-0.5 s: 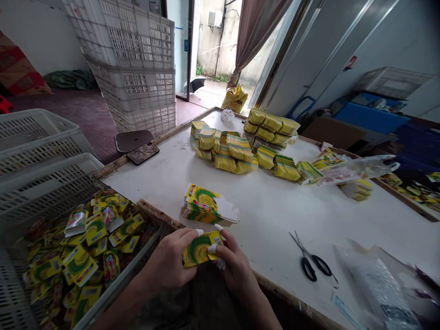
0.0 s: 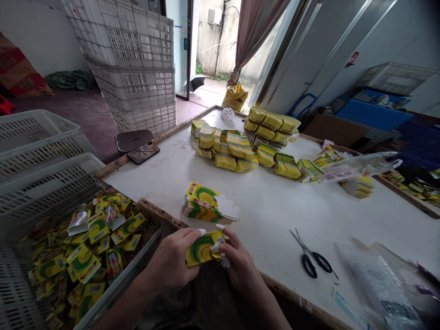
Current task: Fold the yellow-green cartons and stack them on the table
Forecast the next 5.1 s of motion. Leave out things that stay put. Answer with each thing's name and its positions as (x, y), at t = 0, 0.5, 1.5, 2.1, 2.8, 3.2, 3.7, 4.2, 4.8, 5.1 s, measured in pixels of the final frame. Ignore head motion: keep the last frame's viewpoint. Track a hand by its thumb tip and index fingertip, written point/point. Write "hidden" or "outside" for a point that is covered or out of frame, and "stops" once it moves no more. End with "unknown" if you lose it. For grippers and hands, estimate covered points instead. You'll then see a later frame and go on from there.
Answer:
yellow-green carton: (205, 247) (199, 239) (204, 244) (176, 236) (70, 294) stops
yellow-green carton: (208, 199) (208, 199) (208, 199) (208, 199) (182, 224) (179, 242) (194, 274) (196, 245) (205, 254) (209, 251)
left hand: (193, 260)/(205, 235) (193, 235)/(184, 222) (199, 244)/(191, 234) (167, 237)/(158, 227) (152, 255)/(169, 220) unknown
right hand: (220, 254)/(212, 252) (224, 249)/(211, 240) (217, 247)/(221, 221) (221, 227)/(218, 212) (197, 240)/(202, 220) (186, 268)/(191, 244) (215, 260)/(199, 265) (212, 267)/(208, 257) (217, 249)/(208, 251) (226, 248)/(211, 246)

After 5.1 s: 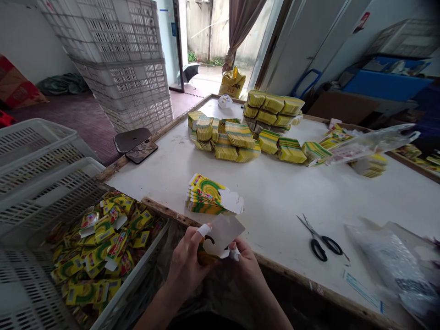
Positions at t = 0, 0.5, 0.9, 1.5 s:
yellow-green carton: (214, 244) (219, 251) (211, 255) (210, 244)
left hand: (220, 257)/(207, 225) (216, 254)/(214, 241) (213, 254)/(210, 228) (204, 252)/(210, 228)
right hand: (231, 240)/(216, 239) (213, 244)/(212, 226) (214, 257)/(209, 227) (218, 253)/(217, 223)

